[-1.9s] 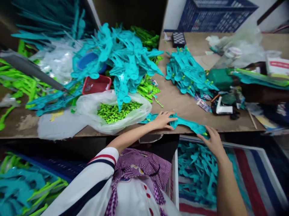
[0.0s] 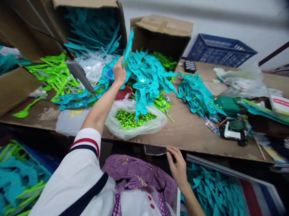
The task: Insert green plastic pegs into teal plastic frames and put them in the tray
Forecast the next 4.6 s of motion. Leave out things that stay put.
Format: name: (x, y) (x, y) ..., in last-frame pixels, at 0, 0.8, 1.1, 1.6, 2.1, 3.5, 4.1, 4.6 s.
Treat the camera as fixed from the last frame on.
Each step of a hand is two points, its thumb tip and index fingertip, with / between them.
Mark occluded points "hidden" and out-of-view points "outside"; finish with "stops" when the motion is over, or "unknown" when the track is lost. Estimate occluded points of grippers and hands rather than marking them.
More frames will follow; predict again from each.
teal plastic frame: (128, 48) (208, 103) (200, 156) (189, 140) stops
handful of green pegs: hidden hidden hidden (130, 120) (127, 124) (150, 148) (147, 143) (154, 137)
small green peg: hidden hidden hidden hidden hidden (158, 144) (170, 134) (167, 134)
left hand: (125, 61)/(123, 57) (132, 127)/(135, 121) (130, 122)/(131, 114) (132, 123)/(131, 120) (130, 118)/(130, 120) (155, 141)/(155, 146) (153, 138)/(152, 142) (157, 136)/(159, 132)
right hand: (168, 155)/(165, 149) (194, 149)/(195, 137) (201, 164)/(200, 153) (181, 145)/(179, 137) (150, 144)/(147, 141) (162, 145)/(159, 145) (170, 134)/(169, 133) (167, 134)/(166, 133)

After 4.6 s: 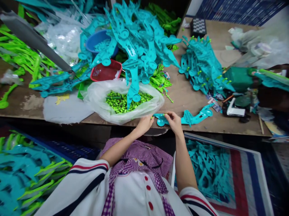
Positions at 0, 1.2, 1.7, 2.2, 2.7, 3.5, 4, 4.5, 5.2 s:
handful of green pegs: (150, 119) (150, 113) (149, 115) (149, 116) (155, 118) (167, 123) (185, 112) hidden hidden
small green peg: hidden hidden hidden hidden (149, 128) (202, 128) (222, 105) (218, 104) (214, 105)
left hand: (154, 117)/(156, 113) (152, 114)/(152, 113) (152, 115)/(153, 115) (152, 114)/(153, 117) unknown
right hand: (165, 115)/(164, 114) (163, 116)/(161, 114) (161, 117)/(159, 114) (160, 118)/(159, 115) (150, 130)/(149, 126) (201, 123)/(199, 124) (220, 105)/(217, 107) (214, 106)/(213, 107) (209, 106)/(208, 107)

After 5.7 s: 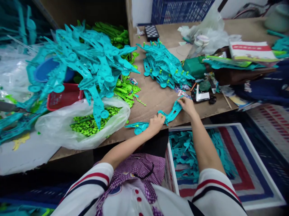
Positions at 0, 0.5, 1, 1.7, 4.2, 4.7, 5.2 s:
teal plastic frame: (163, 118) (162, 116) (156, 118) (158, 117) (162, 77) stops
handful of green pegs: hidden hidden (129, 136) (110, 160) (88, 128) hidden hidden
small green peg: (138, 125) (138, 125) (138, 125) (134, 121) hidden hidden hidden
small green peg: (179, 100) (179, 101) (174, 103) (176, 102) hidden hidden hidden
left hand: (161, 119)/(163, 118) (159, 117)/(161, 116) (130, 130)/(136, 126) (110, 152)/(118, 154) (90, 127)/(92, 121) (89, 152)/(85, 151) (95, 145)/(92, 144)
right hand: (177, 100)/(177, 100) (179, 102)/(182, 99) (132, 136)/(132, 128) (134, 134)/(135, 122) unknown

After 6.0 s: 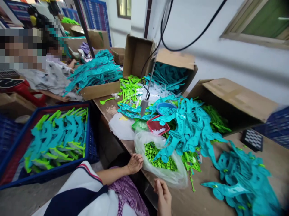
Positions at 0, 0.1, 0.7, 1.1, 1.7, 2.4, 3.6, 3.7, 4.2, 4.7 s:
open cardboard box with labels: (138, 57) (138, 57) (138, 57) (138, 57) (138, 57) (138, 57) (138, 53) (140, 53) (137, 52) (131, 45)
left hand: (141, 161)/(144, 160) (141, 162)/(144, 160) (103, 188)/(107, 185) (93, 195)/(96, 194) (73, 176)/(78, 175) (80, 132)/(82, 132) (141, 34)/(141, 39) (141, 34)/(142, 38) (135, 41)/(136, 40) (120, 52)/(120, 50)
right hand: (158, 182)/(154, 182) (157, 178)/(153, 179) (145, 199)/(142, 203) (131, 190)/(129, 192) (101, 142)/(101, 147) (95, 122)/(94, 125) (128, 98)/(129, 104) (129, 97)/(129, 103) (129, 85)/(128, 91) (133, 66)/(141, 67)

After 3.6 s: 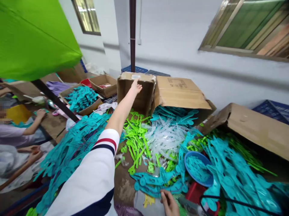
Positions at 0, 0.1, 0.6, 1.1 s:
open cardboard box with labels: (136, 94) (137, 93) (134, 93) (128, 92)
left hand: (140, 78)/(139, 81) (138, 76)/(138, 79) (132, 86)/(133, 84) (122, 116)/(122, 113)
right hand: (162, 194)/(159, 192) (162, 189)/(159, 189) (155, 170)/(153, 172) (150, 135)/(157, 127)

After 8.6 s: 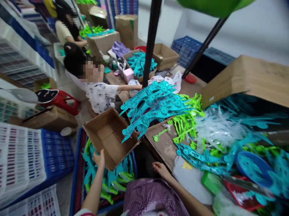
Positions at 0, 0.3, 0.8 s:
open cardboard box with labels: (112, 137) (111, 136) (123, 148)
right hand: (152, 164)/(151, 164) (170, 180)/(166, 179) (189, 211)/(183, 210)

